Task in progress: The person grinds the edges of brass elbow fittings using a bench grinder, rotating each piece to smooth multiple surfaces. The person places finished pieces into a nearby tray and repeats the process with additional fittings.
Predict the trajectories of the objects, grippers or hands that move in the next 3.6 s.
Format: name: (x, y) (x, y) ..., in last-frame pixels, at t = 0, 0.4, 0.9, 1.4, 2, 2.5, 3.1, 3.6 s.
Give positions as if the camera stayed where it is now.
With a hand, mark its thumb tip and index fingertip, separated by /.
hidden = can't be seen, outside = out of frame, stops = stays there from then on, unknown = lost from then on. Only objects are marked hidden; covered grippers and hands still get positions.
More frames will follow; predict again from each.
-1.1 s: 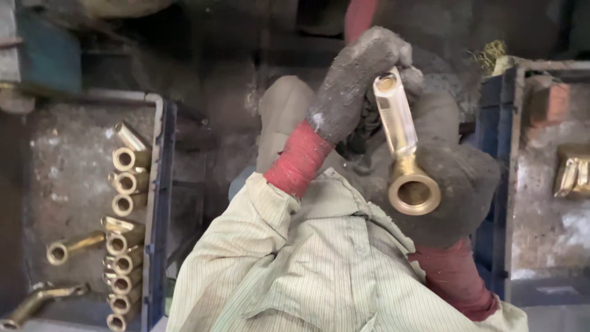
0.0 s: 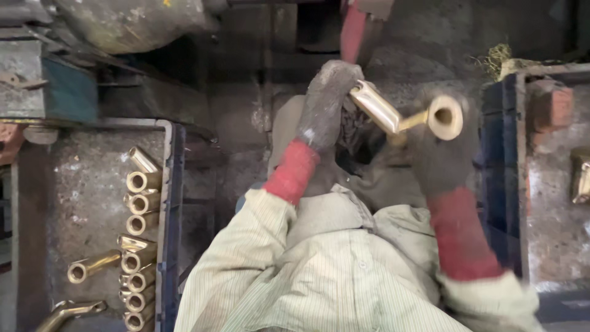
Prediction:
brass elbow fitting: (401, 120) (389, 80) (381, 83) (393, 152) (399, 166) (401, 126) (374, 84) (385, 111)
left hand: (350, 75)/(356, 78) (333, 74)/(343, 74) (333, 73)/(345, 80) (321, 88)/(338, 88) (347, 108)/(360, 104) (340, 100)/(344, 90) (329, 70)/(332, 72) (329, 93)/(335, 94)
right hand: (410, 117)/(426, 99) (403, 48)/(408, 45) (398, 46)/(402, 42) (382, 183)/(418, 144) (386, 198)/(423, 168) (409, 133)/(429, 113) (382, 64)/(399, 57) (425, 90)/(422, 79)

